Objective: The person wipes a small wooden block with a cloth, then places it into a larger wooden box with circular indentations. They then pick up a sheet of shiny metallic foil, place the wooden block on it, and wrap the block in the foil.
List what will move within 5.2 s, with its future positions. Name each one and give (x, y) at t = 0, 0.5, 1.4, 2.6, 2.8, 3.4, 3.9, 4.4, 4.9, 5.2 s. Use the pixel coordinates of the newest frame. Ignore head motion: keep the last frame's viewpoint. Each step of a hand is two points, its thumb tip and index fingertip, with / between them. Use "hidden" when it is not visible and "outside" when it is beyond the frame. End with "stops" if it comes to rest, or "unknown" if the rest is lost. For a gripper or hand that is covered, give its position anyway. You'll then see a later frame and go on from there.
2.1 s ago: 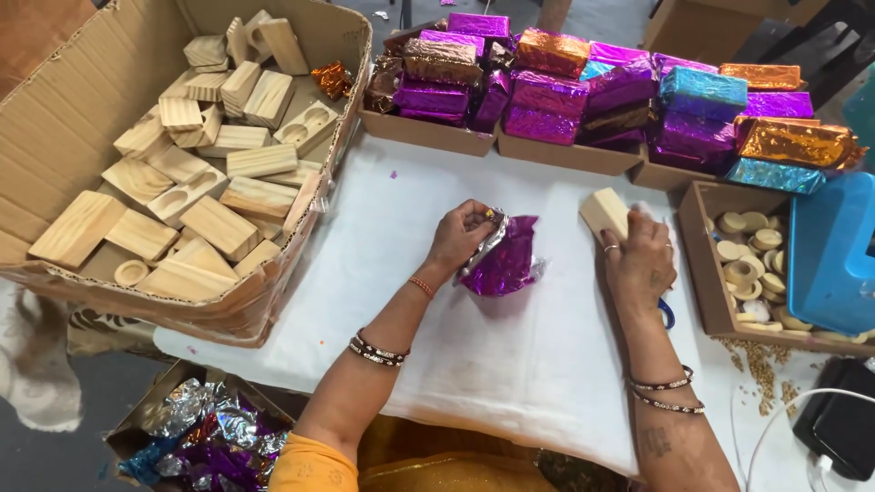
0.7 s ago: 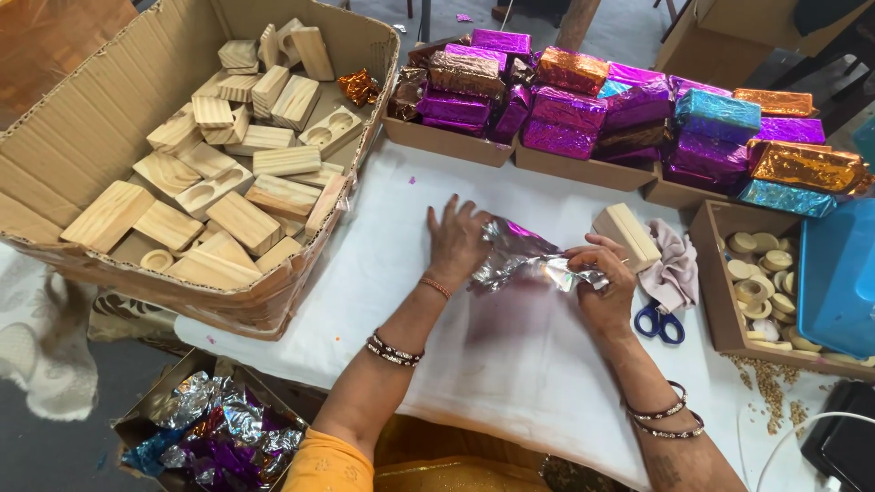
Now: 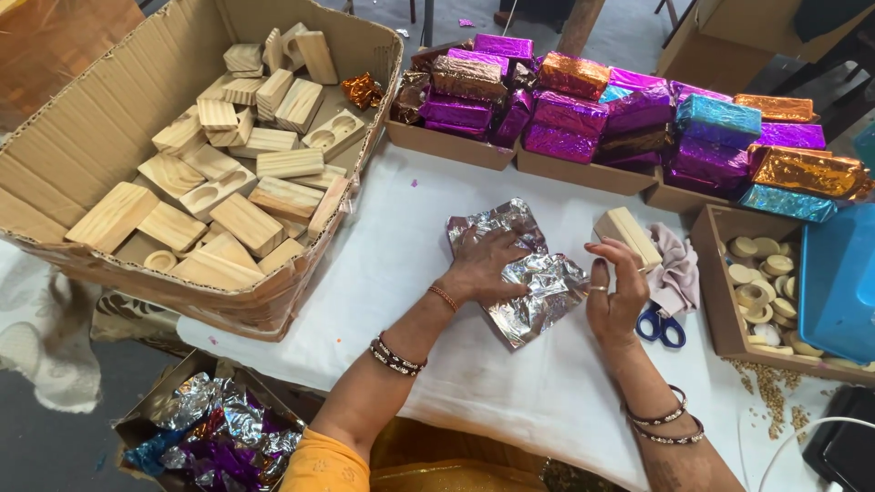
purple and silver foil sheet: (520, 273) (525, 274) (519, 275) (516, 301) (518, 299) (514, 289) (525, 253) (484, 261) (514, 272) (527, 262)
left hand: (524, 293)/(526, 254) (526, 291)/(509, 228) (509, 256)/(509, 226) (504, 242)/(504, 245) (501, 235)/(500, 237) (518, 237)/(522, 215) (519, 275)/(521, 260) (526, 276)/(523, 252) (543, 314)/(548, 303) (533, 295)/(535, 260)
right hand: (595, 258)/(587, 251) (545, 282)/(552, 253) (539, 282)/(540, 269) (563, 269)/(565, 260) (569, 267)/(570, 265) (512, 305)/(511, 271) (563, 267)/(564, 249) (532, 285)/(534, 275) (553, 268)/(543, 258) (554, 275)/(558, 255)

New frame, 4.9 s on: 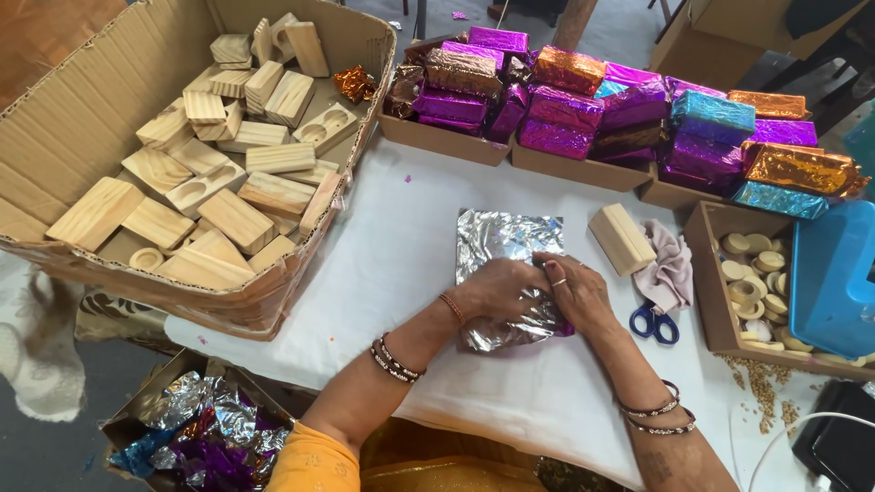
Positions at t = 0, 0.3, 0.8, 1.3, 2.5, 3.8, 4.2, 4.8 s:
purple and silver foil sheet: (510, 268) (522, 258) (524, 260) (519, 268) (524, 279) (530, 276) (535, 277) (526, 284)
small wooden block: (622, 239) (622, 239) (618, 230) (542, 245) (542, 255) (574, 227) (535, 258) (530, 255)
left hand: (538, 310)/(544, 299) (528, 291)/(530, 256) (525, 292)/(530, 253) (531, 283)/(510, 199) (524, 275)/(524, 218) (523, 293)/(513, 211) (524, 289)/(509, 208) (519, 280)/(521, 231)
right hand: (549, 264)/(539, 255) (549, 271)/(553, 251) (616, 249)/(642, 226) (554, 265)/(561, 234) (543, 276)/(562, 238) (574, 250)/(601, 219) (541, 280)/(547, 243) (540, 279)/(540, 243)

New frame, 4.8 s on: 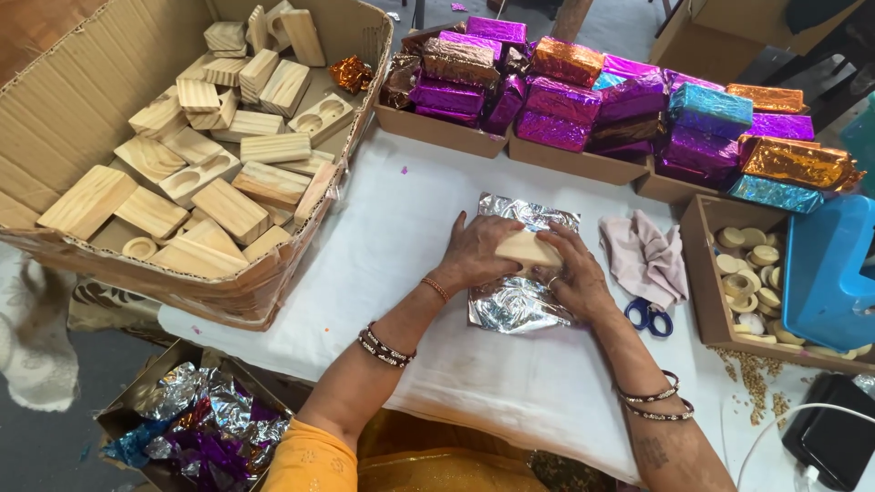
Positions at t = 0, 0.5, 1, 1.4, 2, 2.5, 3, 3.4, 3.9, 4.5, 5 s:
purple and silver foil sheet: (524, 277) (525, 277) (533, 276) (537, 271) (533, 274) (542, 261) (537, 243) (538, 257) (535, 247) (535, 247) (539, 263)
small wooden block: (528, 249) (526, 249) (533, 253) (531, 247) (531, 247) (531, 236) (531, 238) (532, 240) (545, 249) (545, 254) (550, 246)
left hand: (516, 273)/(519, 224) (505, 221)/(492, 200) (520, 260)/(518, 251) (520, 336)/(528, 295) (510, 335)/(511, 325) (518, 272)/(518, 265) (517, 215)/(513, 209) (539, 264)/(532, 225) (540, 257)/(541, 228) (539, 263)/(537, 240) (557, 282)/(557, 256)
right hand: (537, 272)/(537, 236) (541, 263)/(544, 233) (554, 256)/(548, 237) (598, 235)/(574, 236) (550, 273)/(543, 232) (581, 240)/(573, 222) (589, 259)/(568, 228) (577, 242)/(581, 223) (590, 235)/(584, 227) (552, 267)/(552, 234) (555, 274)/(561, 230)

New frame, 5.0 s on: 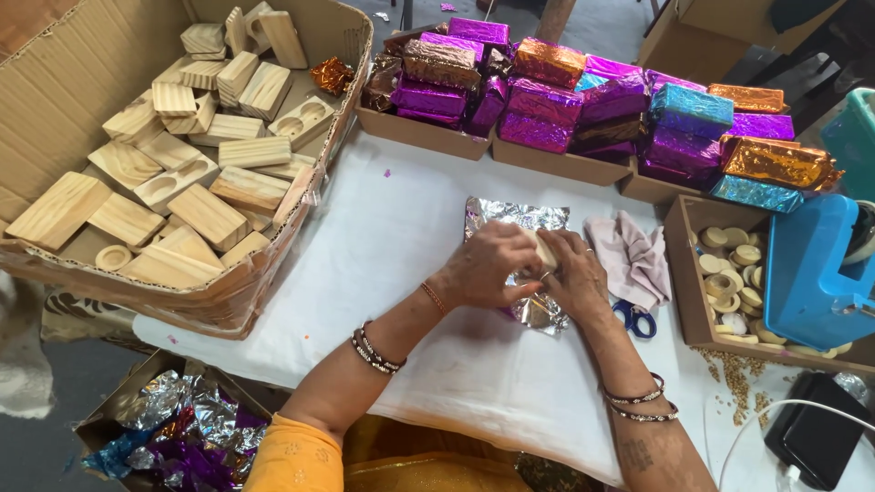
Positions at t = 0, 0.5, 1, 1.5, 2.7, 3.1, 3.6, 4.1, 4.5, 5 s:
purple and silver foil sheet: (520, 265) (517, 270) (514, 278) (518, 273) (522, 287) stops
small wooden block: (530, 249) (524, 250) (521, 248) (521, 255) stops
left hand: (537, 285)/(537, 258) (543, 339)/(535, 323) (500, 208)/(497, 186) (504, 218)/(504, 214) (520, 273)/(530, 230) (516, 273)/(513, 249) (517, 274)/(517, 236) (516, 278)/(519, 230) (516, 274)/(514, 237) (519, 273)/(525, 212)
right hand: (537, 276)/(542, 232) (535, 274)/(536, 235) (533, 263)/(534, 235) (530, 275)/(531, 242) (535, 277)/(534, 245) (537, 277)/(534, 251) (541, 261)/(539, 248) (548, 253)/(549, 247) (543, 261)/(544, 245) (542, 258)/(539, 248)

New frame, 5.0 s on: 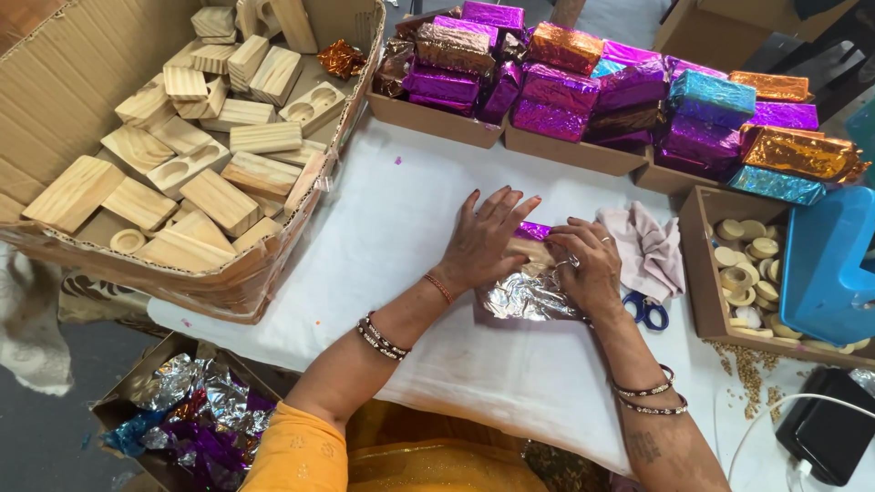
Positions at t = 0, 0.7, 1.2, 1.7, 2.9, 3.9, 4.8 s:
purple and silver foil sheet: (529, 279) (529, 277) (528, 271) (541, 259) (544, 244) (529, 265) (532, 265)
left hand: (528, 263)/(536, 200) (533, 270)/(531, 213) (525, 246)/(522, 236) (528, 261)/(531, 241) (519, 262)/(525, 237) (502, 253)/(527, 232) (517, 230)/(521, 226)
right hand: (552, 248)/(549, 237) (557, 244)/(558, 237) (543, 269)/(546, 221) (564, 251)/(572, 217) (572, 257)/(600, 218) (552, 253)/(563, 239) (548, 263)/(555, 224)

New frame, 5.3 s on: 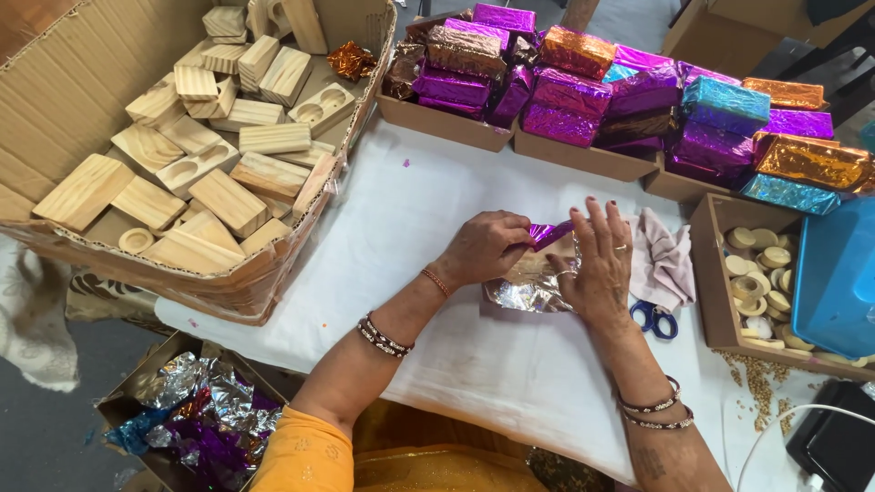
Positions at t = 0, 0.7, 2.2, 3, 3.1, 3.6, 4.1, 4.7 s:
left hand: (525, 248)/(528, 243) (516, 248)/(520, 245) (543, 279)/(545, 270) (527, 253)/(534, 243) stops
right hand: (550, 256)/(575, 212) (548, 267)/(556, 226) (554, 269)/(553, 231) (575, 266)/(573, 237) (575, 268)/(572, 237) (573, 264)/(567, 238) (563, 260)/(564, 254) (563, 264)/(563, 256)

